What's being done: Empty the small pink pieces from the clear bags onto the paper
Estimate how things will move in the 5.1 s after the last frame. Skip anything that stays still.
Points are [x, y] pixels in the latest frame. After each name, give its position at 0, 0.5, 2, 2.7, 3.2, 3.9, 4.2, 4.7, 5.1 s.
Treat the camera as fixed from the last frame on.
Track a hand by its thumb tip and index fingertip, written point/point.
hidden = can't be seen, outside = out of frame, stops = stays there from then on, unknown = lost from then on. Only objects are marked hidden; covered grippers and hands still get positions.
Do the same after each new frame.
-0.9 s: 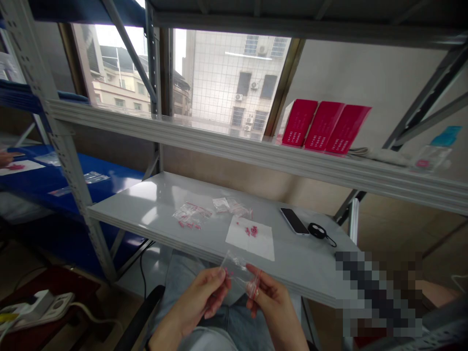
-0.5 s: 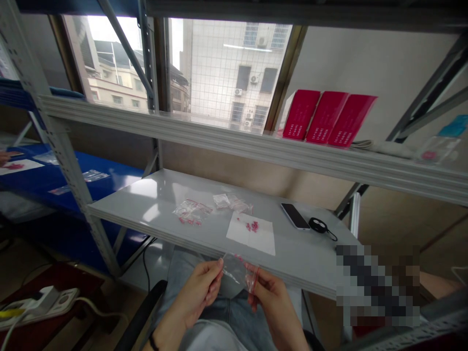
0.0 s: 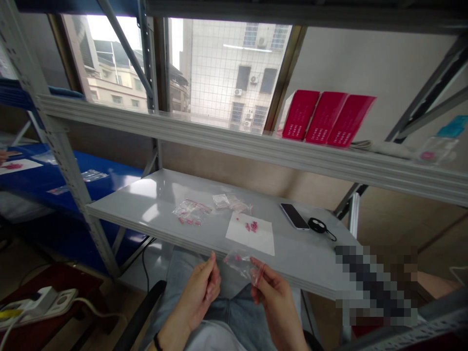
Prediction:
small clear zip bag with pink pieces: [242, 267] [237, 269] [247, 260] [248, 259] [242, 263] [239, 267] [240, 268] stops
left hand: [215, 253]/[215, 281] [212, 252]/[220, 273] [221, 260]/[224, 272] [222, 263]/[224, 273] [227, 259]/[226, 271] [226, 261]/[220, 274] [228, 261]/[223, 275] [226, 262]/[223, 275] [226, 259]/[223, 279]
right hand: [252, 270]/[248, 260] [245, 272]/[241, 260] [253, 267]/[249, 257] [256, 264]/[253, 256] [250, 269]/[246, 259] [247, 273]/[243, 262] [247, 271]/[243, 261] [249, 275]/[242, 267] [248, 274]/[241, 269]

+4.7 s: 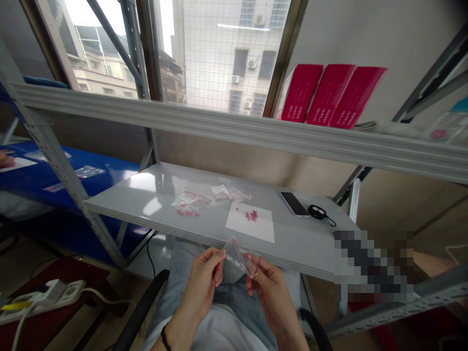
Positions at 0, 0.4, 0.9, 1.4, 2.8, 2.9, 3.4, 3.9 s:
small clear zip bag with pink pieces: [240, 257] [241, 259] [239, 260] [238, 261] [215, 250] [216, 251] [225, 258] [217, 254]
left hand: [226, 251]/[223, 263] [225, 248]/[223, 267] [225, 249]/[224, 269] [225, 250]/[216, 272] [227, 242]/[224, 238] [231, 245]/[227, 239] [243, 261]/[238, 248] [236, 253]/[227, 244]
right hand: [249, 262]/[242, 254] [248, 262]/[241, 257] [246, 262]/[238, 259] [246, 264]/[240, 255] [240, 260]/[236, 257] [238, 258]/[234, 256] [238, 260]/[230, 255] [235, 260]/[230, 254]

